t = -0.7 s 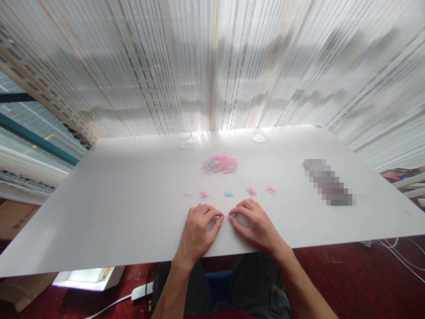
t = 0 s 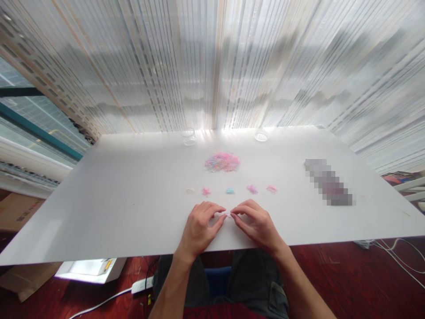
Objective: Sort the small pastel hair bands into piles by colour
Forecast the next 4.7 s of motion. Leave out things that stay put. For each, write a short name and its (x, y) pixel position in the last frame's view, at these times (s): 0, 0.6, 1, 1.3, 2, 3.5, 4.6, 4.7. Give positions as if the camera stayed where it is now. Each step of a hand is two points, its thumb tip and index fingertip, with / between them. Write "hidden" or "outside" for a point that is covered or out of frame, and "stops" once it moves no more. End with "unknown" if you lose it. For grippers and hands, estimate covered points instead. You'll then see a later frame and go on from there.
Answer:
thin lilac hair band: hidden hidden hidden hidden hidden (227, 211) (233, 165) (233, 170)
left hand: (224, 215)/(225, 213) (224, 214)/(225, 215) (223, 215)/(225, 214) (223, 214)/(225, 215) (222, 214)/(225, 216) (221, 214)/(223, 215) (226, 169)/(227, 169) (226, 171)/(227, 172)
right hand: (234, 214)/(231, 215) (232, 216)/(229, 215) (233, 215)/(229, 214) (233, 214)/(230, 215) (233, 214)/(229, 216) (234, 213)/(230, 209) (240, 173)/(239, 169) (238, 174)/(237, 169)

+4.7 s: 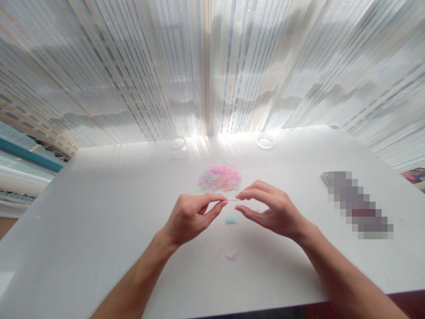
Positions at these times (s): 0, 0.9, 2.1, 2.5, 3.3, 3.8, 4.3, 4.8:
thin lilac hair band: (232, 200) (216, 212) (214, 206) (221, 229) (241, 226) (253, 224) (240, 228) (244, 231)
left hand: (222, 203)/(224, 203) (206, 213)/(207, 216) (206, 208)/(208, 210) (212, 233)/(213, 228) unknown
right hand: (239, 206)/(237, 201) (239, 213)/(230, 216) (252, 193)/(249, 199) (298, 245)/(290, 246) outside/(416, 244) (369, 204)/(357, 205) (268, 223)/(261, 217) (268, 236)/(263, 239)

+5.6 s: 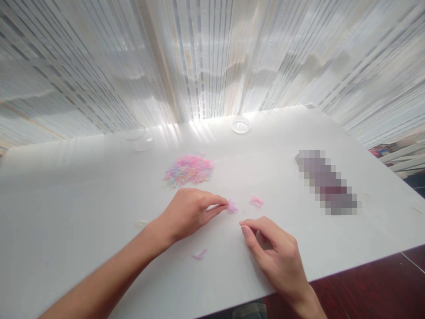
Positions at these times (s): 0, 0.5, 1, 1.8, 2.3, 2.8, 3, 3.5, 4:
thin pinkish-purple hair band: hidden hidden hidden hidden (186, 263) (179, 265) (177, 263) (178, 276) (181, 271)
left hand: (223, 207)/(227, 207) (222, 200)/(228, 200) (193, 253)/(201, 250) (181, 266)/(184, 254) (178, 270)/(182, 260) (169, 269)/(176, 264) (166, 269)/(174, 264) (172, 282)/(180, 274) (175, 277)/(182, 269)
right hand: (247, 229)/(241, 230) (252, 229)/(247, 230) (290, 250)/(292, 218) (199, 265)/(194, 258) (195, 263)/(190, 261) (204, 258)/(205, 250) (213, 254)/(213, 263) (187, 281)/(180, 279) (189, 276)/(184, 274)

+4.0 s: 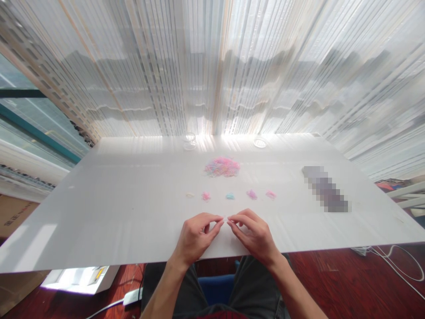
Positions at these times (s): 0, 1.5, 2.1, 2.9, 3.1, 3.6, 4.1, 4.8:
thin pinkish-purple hair band: (225, 220) (224, 218) (224, 217) (229, 169) (228, 175) (227, 182) (224, 182) (252, 190)
left hand: (221, 223)/(223, 221) (219, 220)/(221, 220) (220, 219)/(221, 220) (221, 177)/(224, 172) (222, 182)/(224, 180) (220, 185)/(223, 186) (218, 183)/(221, 183) (246, 189)/(247, 193)
right hand: (231, 221)/(228, 220) (231, 222)/(228, 223) (231, 221)/(227, 221) (235, 171)/(232, 171) (236, 178)/(229, 176) (233, 182)/(227, 179) (225, 203)/(229, 206) (265, 173)/(262, 172)

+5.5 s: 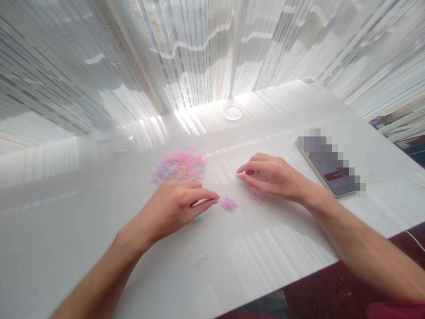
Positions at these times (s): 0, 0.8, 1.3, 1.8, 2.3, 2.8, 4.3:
thin pinkish-purple hair band: (221, 199) (158, 220) (213, 199) (229, 199) hidden hidden hidden
left hand: (212, 201)/(217, 201) (154, 219)/(156, 223) (203, 199)/(210, 202) (221, 199)/(227, 201) (188, 219)/(195, 218) (175, 274)/(181, 262) (182, 261)/(188, 260)
right hand: (243, 176)/(239, 176) (238, 178)/(240, 177) (239, 176)/(239, 177) (242, 176)/(240, 178) (242, 178)/(238, 178) (212, 256)/(208, 258) (208, 252)/(199, 246)

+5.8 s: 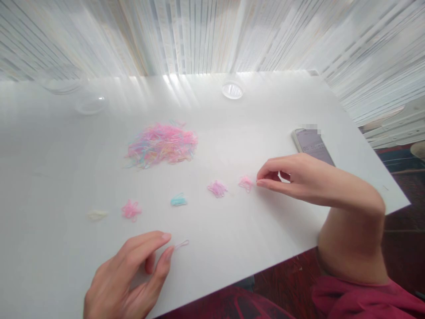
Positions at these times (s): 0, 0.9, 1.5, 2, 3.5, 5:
thin purple hair band: (181, 245) (181, 245) (181, 245) (182, 244) (218, 185) hidden
left hand: (163, 248)/(165, 239) (165, 247)/(169, 244) (165, 255)/(171, 247) (168, 251)/(173, 249) (164, 249)/(171, 246) (179, 143)/(189, 133)
right hand: (258, 182)/(260, 187) (254, 195)/(276, 196) (205, 233)/(204, 231) (187, 244)/(192, 245) (229, 183)/(220, 184) (198, 250)/(197, 252)

